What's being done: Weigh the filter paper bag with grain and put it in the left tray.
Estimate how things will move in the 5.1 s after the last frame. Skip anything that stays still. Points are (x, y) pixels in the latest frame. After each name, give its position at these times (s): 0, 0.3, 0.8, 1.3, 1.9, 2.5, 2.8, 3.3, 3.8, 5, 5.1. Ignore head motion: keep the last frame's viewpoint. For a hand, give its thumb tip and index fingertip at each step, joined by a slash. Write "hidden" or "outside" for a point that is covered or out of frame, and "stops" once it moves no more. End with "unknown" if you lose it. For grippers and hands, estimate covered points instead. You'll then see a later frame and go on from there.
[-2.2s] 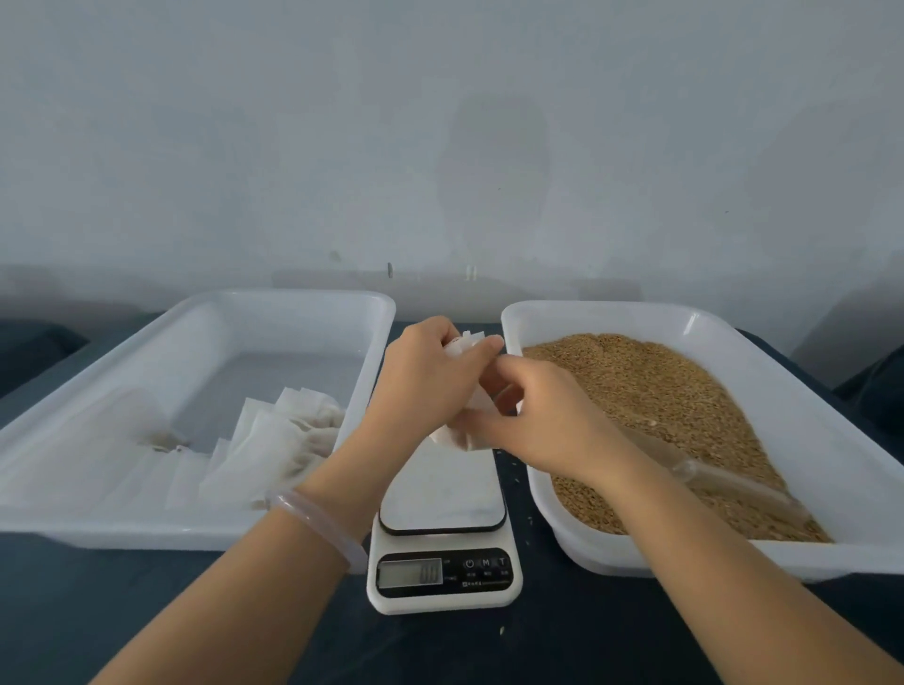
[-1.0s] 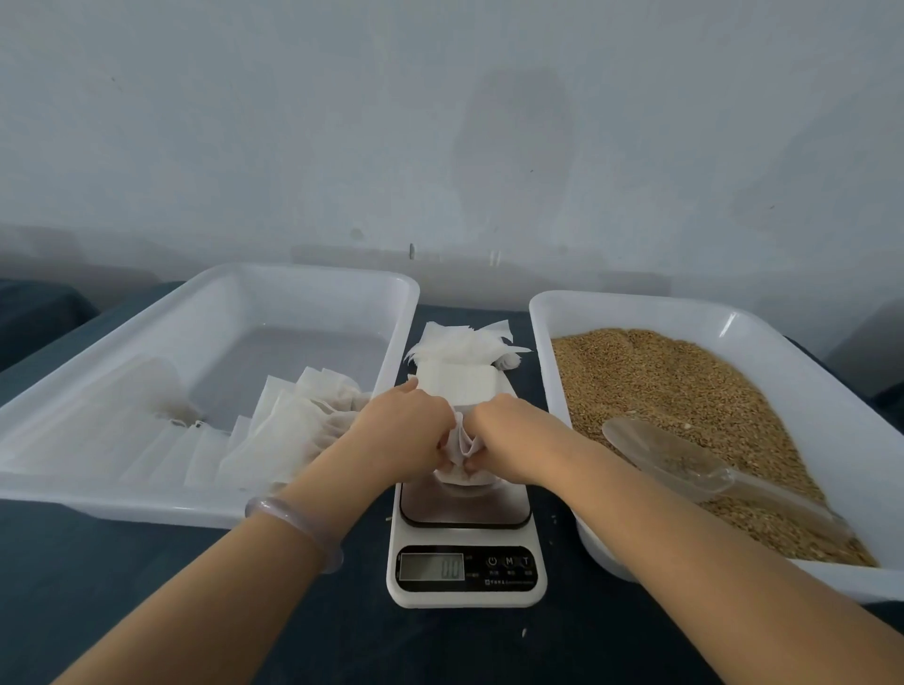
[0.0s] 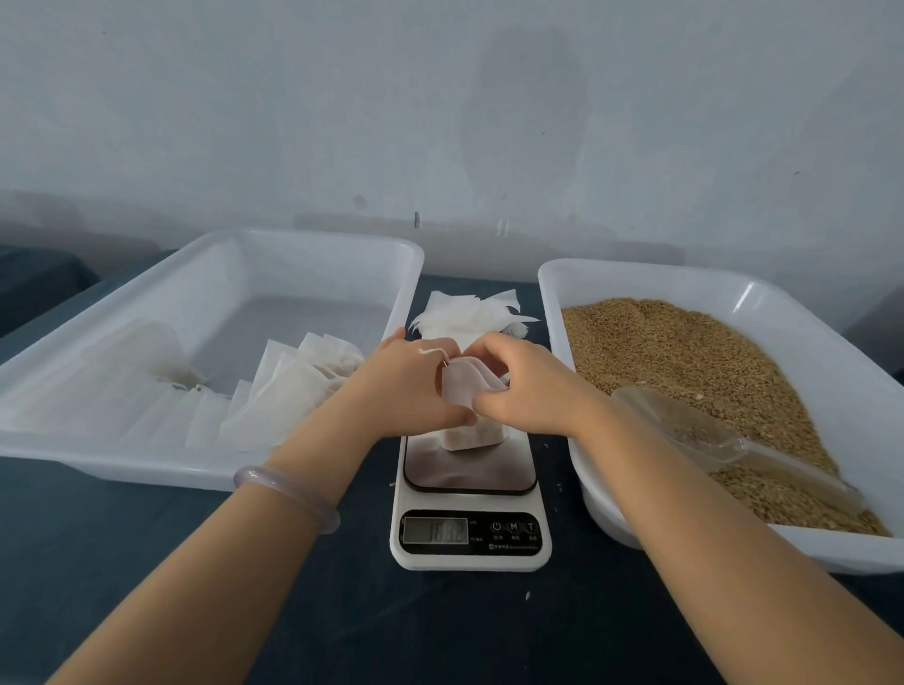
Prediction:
white filter paper bag with grain: (470, 404) (471, 405) (471, 407) (469, 393) (470, 359) (467, 354) (460, 333) (455, 335) (535, 321) (650, 357) (648, 357)
clear plastic scoop: (718, 445) (718, 445) (718, 445) (718, 445) (718, 445) (718, 445) (706, 440) (668, 389) (719, 391) (838, 307) (835, 306)
left hand: (480, 401)/(456, 375) (486, 399)/(458, 372) (462, 371)/(453, 378) (482, 376)/(444, 379) (487, 452)/(503, 373) (449, 392)/(473, 367) (462, 386)/(459, 366) (462, 395)/(467, 356) (548, 369)/(550, 331) (656, 383)/(647, 348) (654, 383)/(646, 349)
right hand: (466, 392)/(458, 364) (469, 395)/(454, 360) (469, 394)/(453, 360) (478, 404)/(491, 370) (470, 344)/(481, 348) (718, 417)/(703, 399) (776, 484)/(768, 459) (729, 400)/(722, 378) (809, 418)/(797, 381) outside outside

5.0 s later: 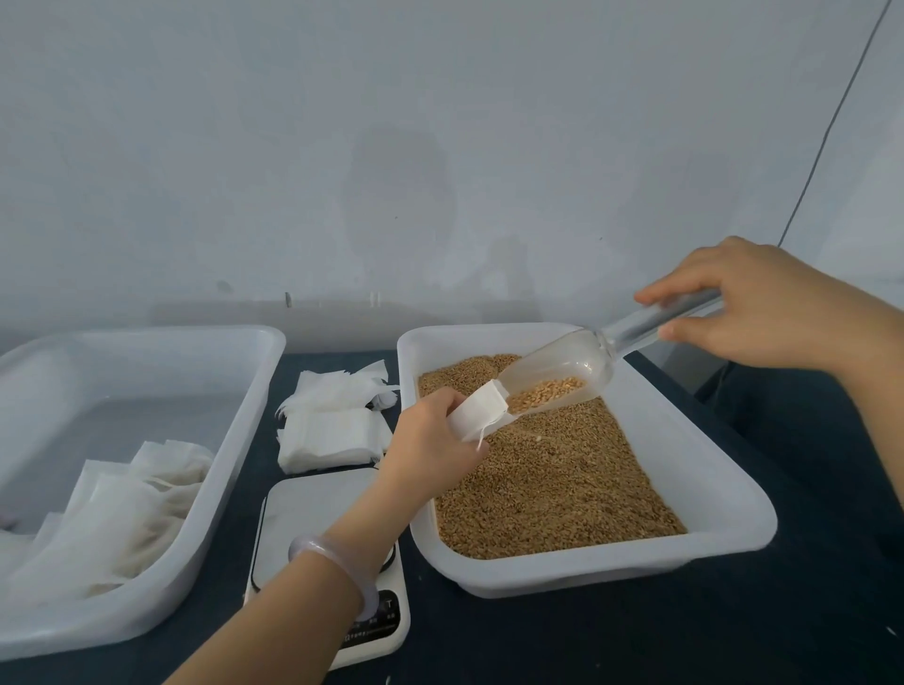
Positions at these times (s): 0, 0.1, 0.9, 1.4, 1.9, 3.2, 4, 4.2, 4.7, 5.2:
white filter paper bag with grain: (477, 415) (475, 416) (472, 413) (447, 401) (290, 419) (267, 501) (263, 503) (252, 505) (257, 503) (259, 504)
clear plastic scoop: (586, 360) (584, 360) (582, 361) (574, 394) (527, 474) (449, 495) stops
left hand: (486, 438)/(474, 408) (485, 437)/(473, 409) (482, 434)/(470, 415) (464, 389)/(466, 411) (343, 364)/(388, 363) (316, 483)/(292, 487) (311, 483)/(307, 471) (302, 479)/(309, 457) (311, 474)/(309, 454) (307, 463)/(307, 461)
right hand: (655, 322)/(625, 293) (652, 323)/(623, 294) (656, 336)/(629, 308) (640, 420)/(631, 391) (524, 467)/(523, 425) (326, 495)/(358, 497) (303, 514)/(332, 485) (297, 511)/(311, 455) (294, 511)/(307, 456) (307, 506)/(309, 459)

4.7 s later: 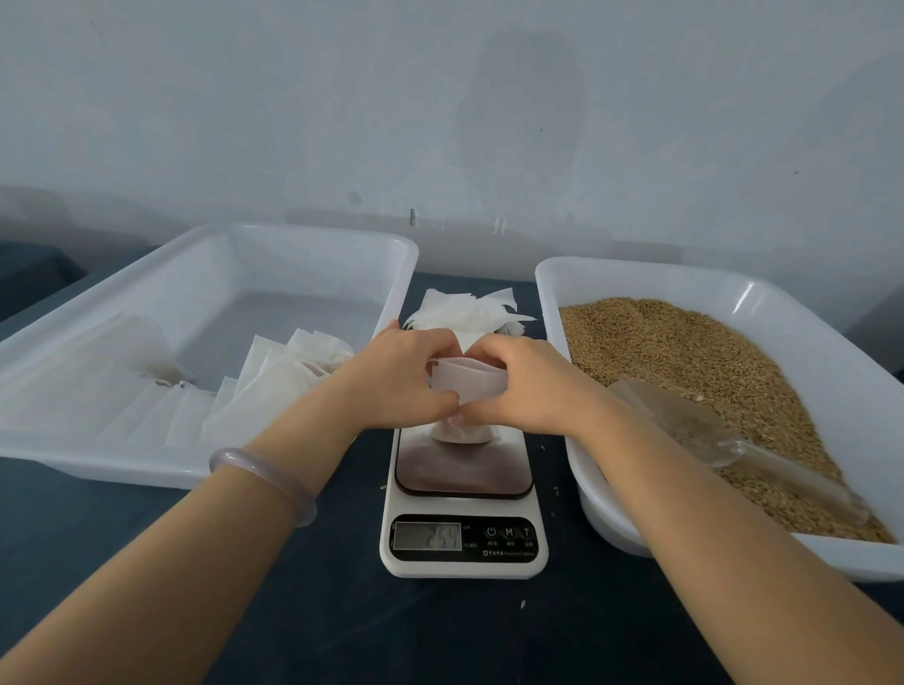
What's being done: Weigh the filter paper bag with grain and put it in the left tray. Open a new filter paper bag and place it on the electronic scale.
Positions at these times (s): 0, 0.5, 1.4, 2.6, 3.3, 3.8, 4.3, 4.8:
white filter paper bag with grain: (465, 398) (464, 399) (354, 331) (158, 332) (149, 348) (127, 350) stops
left hand: (460, 387)/(457, 367) (454, 375)/(455, 373) (406, 333)/(375, 349) (173, 325)/(158, 324) (148, 363)/(148, 362) (227, 297)/(223, 294) (480, 354)/(470, 346) (448, 365)/(457, 355)
right hand: (443, 419)/(455, 369) (453, 418)/(456, 372) (403, 326)/(413, 340) (271, 399)/(250, 377) (266, 379)/(257, 380) (276, 353)/(255, 345) (489, 333)/(478, 348) (485, 349)/(474, 361)

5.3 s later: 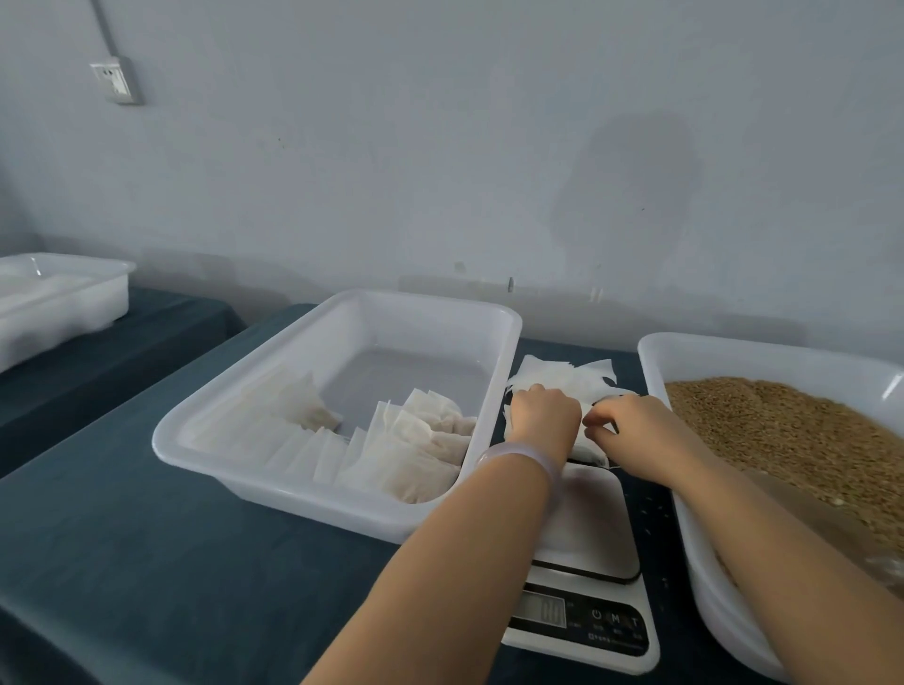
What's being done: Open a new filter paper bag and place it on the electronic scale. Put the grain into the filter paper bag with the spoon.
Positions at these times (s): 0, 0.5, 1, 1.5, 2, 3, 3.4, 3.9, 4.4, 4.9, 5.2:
white drawstring filter paper bag: hidden hidden (587, 395) (562, 415) (569, 407) (579, 467) (619, 468) (642, 443) (716, 427) (802, 466) (798, 478)
clear plastic scoop: (833, 537) (833, 537) (833, 537) (833, 537) (833, 537) (833, 537) (870, 557) (878, 520) outside outside outside
left hand: (548, 420)/(553, 414) (541, 427)/(546, 421) (564, 396)/(557, 398) (564, 413)/(546, 429) (568, 401)/(537, 414) (612, 500)/(628, 488) (671, 500)/(664, 475) (691, 460)/(646, 431) (776, 470)/(712, 411) (838, 522)/(775, 449) (844, 518)/(776, 446)
right hand: (590, 423)/(579, 429) (590, 418)/(583, 413) (584, 414)/(593, 377) (578, 414)/(589, 385) (594, 393)/(608, 391) (617, 466)/(606, 472) (898, 592)/(887, 555) outside/(891, 484) outside outside outside

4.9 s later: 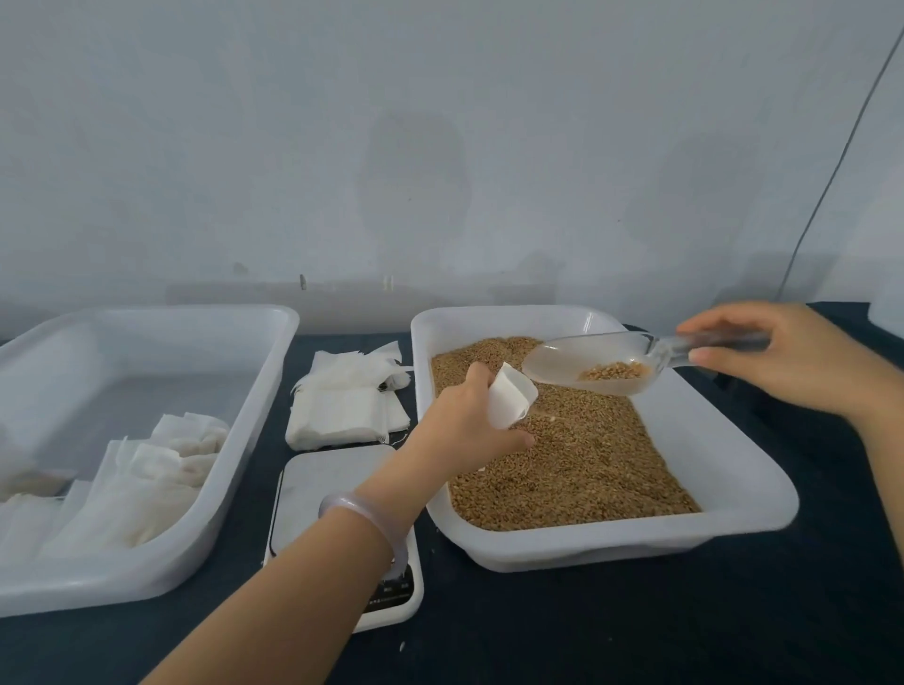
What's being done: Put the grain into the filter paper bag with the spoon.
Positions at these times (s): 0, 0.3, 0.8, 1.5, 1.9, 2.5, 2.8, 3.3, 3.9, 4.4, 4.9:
white drawstring filter paper bag: (508, 400) (509, 409) (496, 413) (499, 417) (484, 409) (486, 415) (494, 425) stops
clear plastic scoop: (624, 359) (587, 364) (563, 362) (573, 350) (550, 448) (577, 442) (618, 403) (595, 388) (570, 373) (601, 437) (590, 441)
left hand: (533, 435)/(491, 391) (536, 431)/(495, 388) (532, 422)/(487, 377) (531, 420)/(485, 388) (507, 400)/(469, 382) (518, 415)/(480, 394) (511, 431)/(486, 404) (510, 435)/(493, 407) (519, 439)/(491, 409) (507, 426)/(486, 399) (514, 436)/(491, 402)
right hand: (682, 355)/(672, 334) (630, 337)/(618, 319) (601, 331)/(583, 309) (622, 332)/(614, 306) (571, 429)/(557, 400) (611, 429)/(605, 406) (659, 400)/(653, 374) (636, 371)/(628, 345) (608, 345)/(588, 321) (631, 410)/(618, 387) (627, 432)/(622, 411)

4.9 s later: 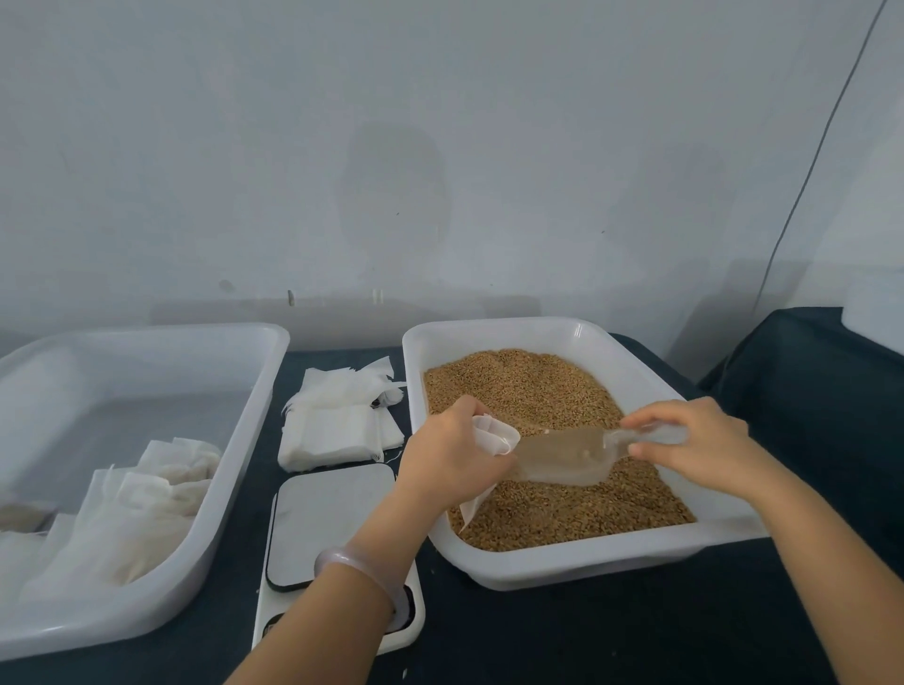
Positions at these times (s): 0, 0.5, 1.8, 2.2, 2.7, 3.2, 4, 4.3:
clear plastic scoop: (588, 453) (577, 394) (589, 465) (593, 400) (596, 394) (604, 455) (579, 401) (589, 422)
left hand: (512, 450)/(488, 417) (517, 455)/(491, 408) (514, 452)/(493, 402) (526, 471)/(496, 403) (528, 466)/(495, 401) (527, 466)/(494, 400) (529, 468)/(494, 403) (523, 462)/(495, 409)
right hand: (622, 443)/(616, 422) (616, 373)/(607, 351) (627, 452)/(618, 430) (637, 389)/(624, 363) (641, 367)/(620, 345) (644, 448)/(636, 425) (625, 377)/(608, 353) (634, 412)/(624, 386)

